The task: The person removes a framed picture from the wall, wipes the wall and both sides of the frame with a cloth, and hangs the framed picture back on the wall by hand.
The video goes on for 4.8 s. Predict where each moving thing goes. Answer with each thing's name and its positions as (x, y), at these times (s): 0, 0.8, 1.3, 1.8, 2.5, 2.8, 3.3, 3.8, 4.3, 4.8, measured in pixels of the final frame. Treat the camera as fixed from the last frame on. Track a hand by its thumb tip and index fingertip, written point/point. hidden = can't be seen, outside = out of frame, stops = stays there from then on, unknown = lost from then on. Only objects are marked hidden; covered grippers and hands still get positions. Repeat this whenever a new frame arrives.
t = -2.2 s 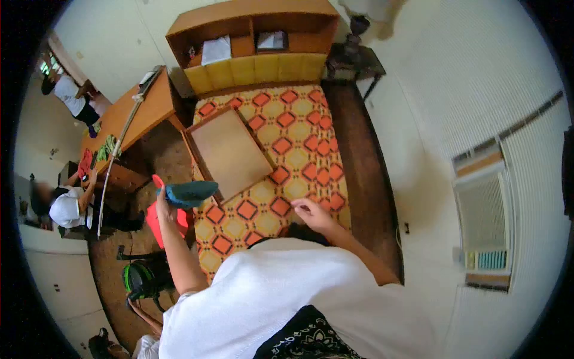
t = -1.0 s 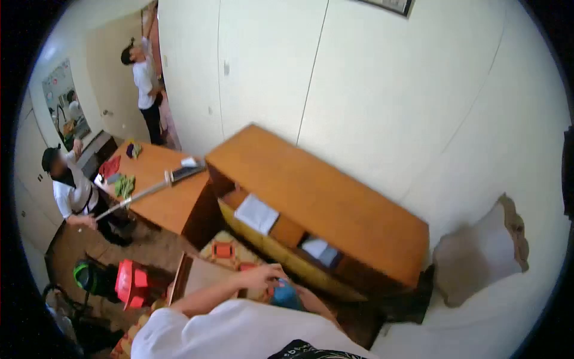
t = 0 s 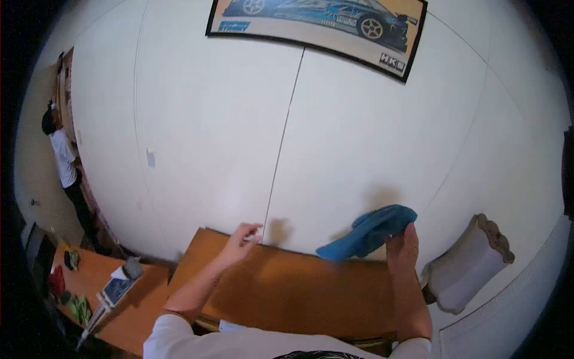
blue cleaning cloth: (370, 232) (439, 48) (426, 22) (419, 16) (448, 4) (415, 15) outside outside (356, 19) (274, 184)
left hand: (259, 239)/(260, 227) (314, 69)/(305, 41) (313, 70)/(305, 43) (313, 72)/(305, 42) (310, 70)/(305, 42) (308, 69)/(303, 42) unknown
right hand: (410, 224)/(398, 214) (443, 35)/(444, 17) (420, 4)/outside outside (429, 4)/outside outside outside outside outside (281, 163)/(297, 128)

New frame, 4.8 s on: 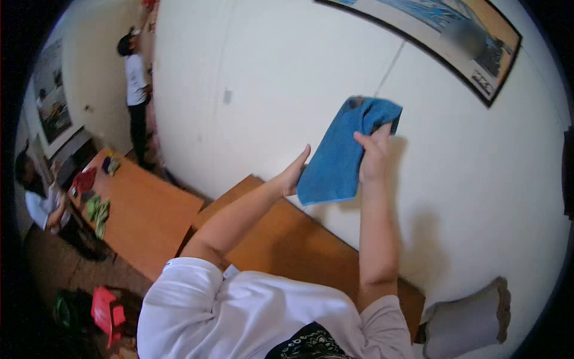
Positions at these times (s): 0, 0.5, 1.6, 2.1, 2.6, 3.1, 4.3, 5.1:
blue cleaning cloth: (341, 151) (259, 193) (259, 237) (271, 233) (262, 188) (283, 155) (357, 106) (524, 35)
left hand: (309, 143)/(330, 167) (258, 211)/(268, 206) (256, 275)/(257, 274) (330, 350)/(342, 341) (243, 221)/(269, 219) (247, 158)/(270, 172) (307, 88)/(309, 81) (363, 34)/(365, 9)
right hand: (356, 132)/(380, 107) (265, 186)/(281, 152) (263, 239)/(262, 209) (280, 229)/(288, 204) (271, 186)/(278, 164) (311, 134)/(301, 123) (387, 84)/(383, 87) unknown

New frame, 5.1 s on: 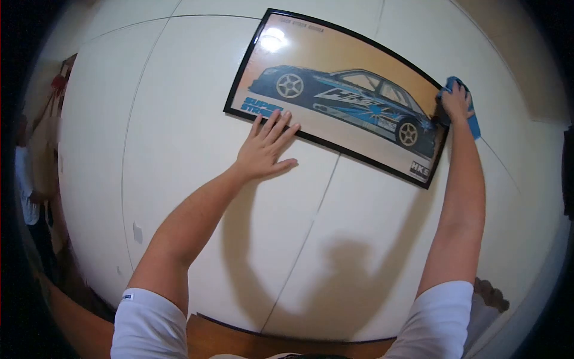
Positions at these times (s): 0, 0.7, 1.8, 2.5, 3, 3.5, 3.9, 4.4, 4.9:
blue cleaning cloth: (460, 103) (419, 72) (272, 25) (234, 213) (256, 271) (321, 263) (387, 184) (457, 118) (457, 85)
left hand: (297, 162)/(297, 125) (295, 166)/(298, 130) (281, 167)/(284, 131) (232, 248)/(234, 229) (222, 247)/(244, 250) (319, 260)/(314, 251) (324, 185)/(318, 145) (314, 180)/(314, 146) (311, 179)/(306, 134)
right hand: (445, 91)/(455, 81) (400, 51)/(404, 46) (248, 10)/(247, 4) (250, 196)/(246, 173) (299, 261)/(287, 249) (317, 273)/(333, 239) (391, 180)/(397, 159) (457, 120)/(469, 111) (459, 89)/(461, 77)

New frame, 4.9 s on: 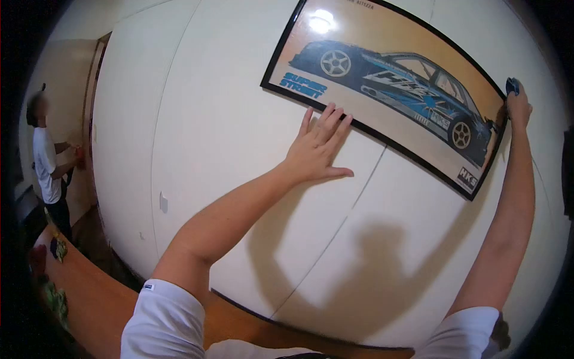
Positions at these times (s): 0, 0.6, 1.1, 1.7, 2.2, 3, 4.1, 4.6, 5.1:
blue cleaning cloth: (512, 88) (467, 47) outside outside (468, 191) (463, 200) hidden hidden (488, 183)
framed race car picture: (396, 88) (396, 88) (396, 88) (396, 88) (396, 88) (393, 80) hidden hidden (311, 6)
left hand: (352, 174)/(351, 120) (342, 173)/(342, 119) (335, 171)/(336, 117) (332, 161)/(339, 114) (329, 144)/(327, 100) (290, 99)/(270, 54) unknown
right hand: (514, 93)/(516, 80) (465, 42)/(466, 43) outside outside (482, 177)/(488, 168) (474, 184)/(476, 170) unknown

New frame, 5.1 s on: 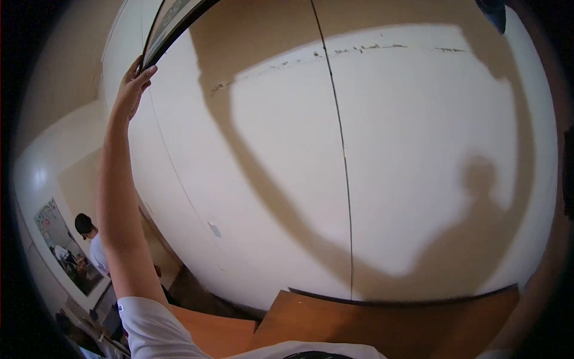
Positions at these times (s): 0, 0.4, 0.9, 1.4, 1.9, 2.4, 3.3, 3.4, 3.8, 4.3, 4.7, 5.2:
blue cleaning cloth: (492, 13) (486, 88) (416, 266) (406, 312) hidden hidden (537, 193) (543, 145) (506, 56) (439, 29) (290, 49) (232, 154)
framed race car picture: (175, 20) (247, 61) (296, 226) (326, 293) (337, 329) (344, 333) (351, 331) (354, 328) (353, 326) (357, 330) (355, 331) (363, 326)
left hand: (154, 66)/(147, 56) (128, 159)/(142, 152) (181, 296)/(199, 279) (195, 302)/(221, 295) (217, 306)/(235, 306) (235, 320)/(246, 321) (249, 333)/(261, 326) (254, 334)/(262, 327) (258, 333)/(262, 325) (264, 324)/(265, 329) (265, 320)/(261, 319) (273, 323)/(264, 323)

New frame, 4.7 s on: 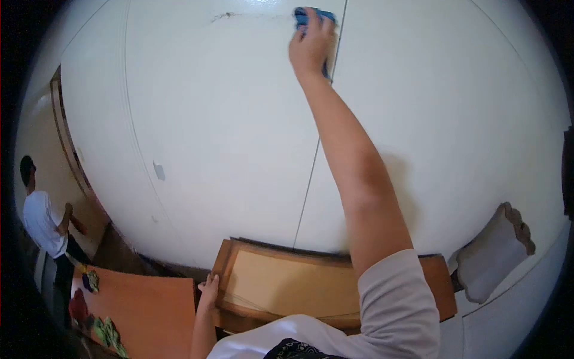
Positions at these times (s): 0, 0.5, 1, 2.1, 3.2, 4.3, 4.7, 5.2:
blue cleaning cloth: (315, 22) (237, 95) (216, 219) (411, 56) (168, 49) (161, 28) (189, 44) (185, 273)
left hand: (216, 276)/(209, 275) (225, 277)/(213, 279) (217, 256)/(231, 248) (190, 290)/(182, 284) (196, 297)/(189, 294) (199, 296)/(194, 293) (199, 296)/(196, 293) (188, 296)/(188, 286)
right hand: (300, 28)/(305, 9) (243, 75)/(250, 55) (214, 202)/(207, 172) (418, 56)/(438, 39) (164, 42)/(157, 27) (157, 13)/(152, 12) (190, 44)/(191, 37) (182, 263)/(175, 252)

